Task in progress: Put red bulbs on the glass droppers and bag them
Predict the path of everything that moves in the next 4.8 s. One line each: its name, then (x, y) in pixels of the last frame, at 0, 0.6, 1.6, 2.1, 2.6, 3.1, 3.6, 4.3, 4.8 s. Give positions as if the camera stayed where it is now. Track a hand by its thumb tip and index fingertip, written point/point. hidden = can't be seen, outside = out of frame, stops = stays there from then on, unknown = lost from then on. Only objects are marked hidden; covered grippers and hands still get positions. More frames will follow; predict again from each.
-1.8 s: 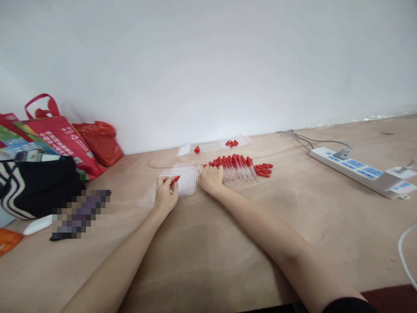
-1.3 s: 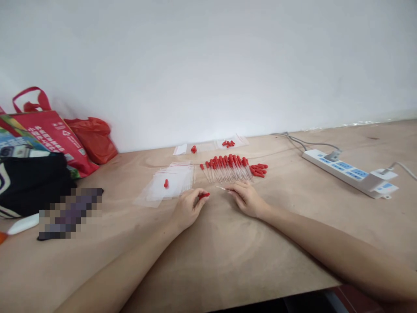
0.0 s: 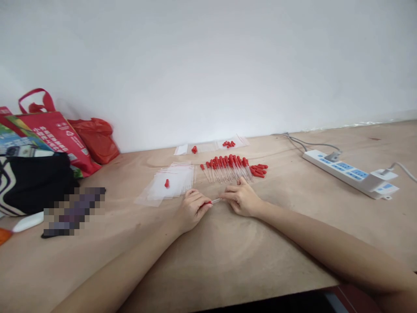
red rubber bulb: (208, 203) (208, 204) (212, 164) hidden hidden hidden hidden hidden hidden
clear glass dropper tube: (218, 200) (217, 203) (213, 173) hidden hidden hidden hidden hidden hidden
red rubber bulb: (167, 183) (167, 183) (166, 182) (170, 183) (195, 194) (204, 196) (207, 202) (208, 208) (220, 177)
clear glass dropper tube: hidden hidden hidden (195, 174) (225, 184) (215, 195) (217, 201) (218, 206) (221, 178)
left hand: (211, 203)/(210, 207) (212, 204)/(212, 207) (166, 183)/(164, 180) (174, 184)/(173, 183) (200, 195)/(201, 194) (206, 197)/(209, 197) (209, 203)/(210, 206) (213, 208)/(212, 211) (183, 185)/(181, 179)
right hand: (227, 199)/(218, 199) (219, 203)/(219, 207) (210, 169)/(212, 171) (198, 174)/(200, 176) (226, 185)/(222, 185) (226, 197)/(216, 195) (225, 201)/(215, 199) (223, 205)/(220, 210) (224, 177)/(223, 180)

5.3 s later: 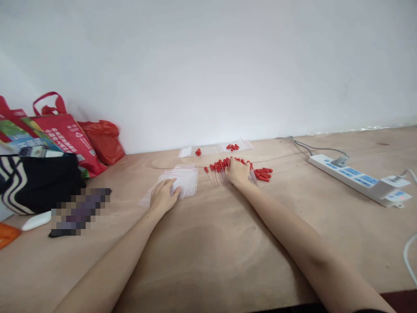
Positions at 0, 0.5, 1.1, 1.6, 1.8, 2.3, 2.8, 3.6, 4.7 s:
red rubber bulb: hidden hidden hidden hidden (263, 175) (257, 174) (213, 197) (210, 197) (212, 186)
clear glass dropper tube: hidden hidden (199, 179) (254, 169) (263, 175) (255, 175) (226, 192) (222, 195) (223, 188)
left hand: (178, 187)/(176, 182) (179, 186)/(179, 182) (185, 185)/(183, 189) (201, 187)/(198, 185) (202, 188)/(200, 187) (203, 192)/(203, 188) (212, 197)/(217, 195) (214, 198)/(216, 197) (204, 186)/(204, 182)
right hand: (230, 167)/(230, 165) (199, 177)/(203, 179) (202, 184)/(203, 185) (258, 176)/(256, 174) (263, 177)/(265, 178) (255, 179)/(255, 180) (228, 195)/(228, 193) (227, 196)/(227, 199) (226, 188)/(219, 186)

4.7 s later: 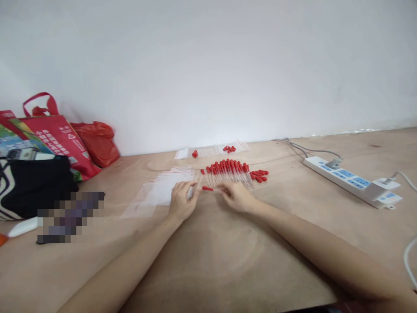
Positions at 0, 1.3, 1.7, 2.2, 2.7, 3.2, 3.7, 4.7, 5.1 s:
red rubber bulb: hidden (261, 177) (259, 174) (229, 198) (220, 194) (221, 197) (221, 200) (220, 204) (206, 173)
clear glass dropper tube: (197, 184) (201, 197) (202, 193) (206, 196) (208, 197) (209, 198) (212, 201) (211, 205) (195, 182)
left hand: (199, 189)/(199, 185) (194, 198)/(195, 200) (195, 198)/(201, 197) (201, 198)/(205, 199) (201, 199)/(208, 198) (202, 201)/(211, 196) (203, 204)/(214, 201) (206, 205)/(215, 203) (192, 189)/(196, 183)
right hand: (222, 191)/(215, 189) (258, 179)/(262, 181) (261, 176)/(262, 176) (229, 198)/(228, 198) (220, 196)/(218, 198) (218, 200)/(215, 199) (219, 203)/(215, 203) (216, 207)/(214, 206) (240, 188)/(238, 181)

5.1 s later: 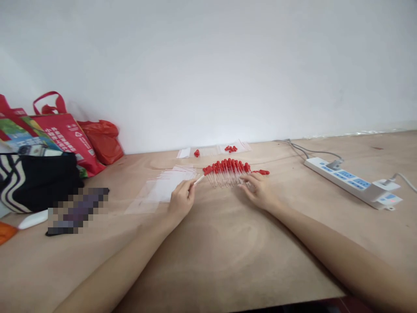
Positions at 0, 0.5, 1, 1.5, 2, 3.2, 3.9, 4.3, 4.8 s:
clear glass dropper tube: (197, 180) (208, 179) hidden hidden hidden hidden hidden hidden hidden
red rubber bulb: hidden (263, 177) (260, 176) (265, 177) (265, 176) (224, 193) (223, 194) (223, 195) (224, 199)
clear glass dropper tube: hidden hidden hidden (198, 182) (200, 187) (196, 190) (211, 195) (212, 195) (215, 200)
left hand: (195, 187)/(199, 181) (210, 175)/(211, 176) (195, 185)/(190, 183) (195, 186)/(191, 188) (193, 191)/(192, 194) (199, 194)/(194, 191) (209, 195)/(209, 197) (211, 197)/(213, 198) (213, 201)/(216, 203)
right hand: (241, 186)/(239, 180) (262, 179)/(260, 180) (257, 181)/(258, 180) (262, 178)/(263, 180) (262, 176)/(264, 178) (225, 196)/(220, 194) (223, 197)/(222, 196) (223, 199)/(217, 196) (221, 203)/(218, 203)

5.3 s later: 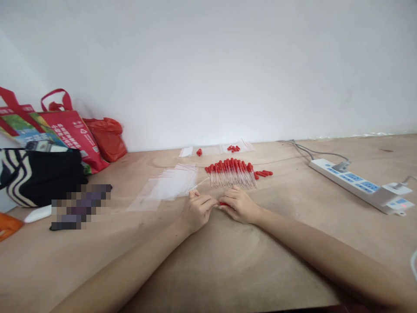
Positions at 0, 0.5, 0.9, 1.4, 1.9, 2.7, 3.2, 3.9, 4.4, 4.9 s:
red rubber bulb: (223, 204) (217, 177) (206, 168) stops
clear glass dropper tube: (215, 204) (207, 185) (203, 178) hidden hidden hidden hidden hidden hidden hidden
red rubber bulb: hidden hidden (268, 174) (270, 174) (265, 174) (229, 201) (228, 196) (226, 199) (224, 200) (224, 204)
clear glass dropper tube: (201, 183) hidden hidden hidden (202, 180) (207, 201) (207, 199) (213, 200) (213, 201) (215, 205)
left hand: (214, 203)/(217, 206) (202, 189)/(206, 186) (199, 178)/(202, 177) (206, 182)/(204, 176) (199, 183)/(201, 178) (202, 202)/(209, 203) (207, 199)/(207, 202) (210, 200)/(212, 202) (212, 202)/(214, 203) (214, 205)/(216, 206)
right hand: (219, 207)/(219, 206) (233, 193)/(231, 183) (267, 173)/(266, 175) (268, 175)/(268, 176) (264, 175)/(264, 176) (234, 200)/(231, 199) (229, 199)/(224, 197) (224, 204)/(223, 200) (220, 204)/(217, 202) (220, 206)/(219, 208)

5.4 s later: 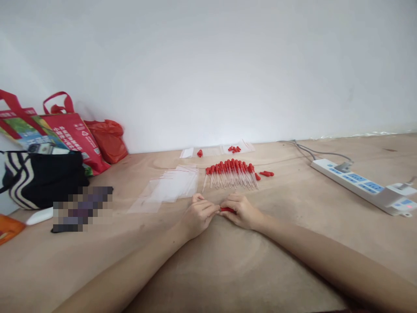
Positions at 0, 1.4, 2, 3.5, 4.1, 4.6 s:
red rubber bulb: (226, 210) (206, 171) stops
clear glass dropper tube: (217, 210) (204, 180) (205, 183) stops
red rubber bulb: (258, 177) (258, 177) (260, 176) (227, 198) (228, 200) (229, 206)
clear glass dropper tube: hidden hidden (188, 176) (214, 198) (218, 201) (218, 206)
left hand: (216, 209)/(220, 211) (202, 178)/(202, 181) (191, 176)/(191, 178) (209, 199)/(215, 200) (211, 203)/(219, 203) (211, 207)/(220, 206)
right hand: (220, 213)/(220, 213) (268, 171)/(267, 174) (259, 175)/(261, 179) (226, 200)/(222, 199) (226, 204)/(222, 205) (225, 210)/(224, 208)

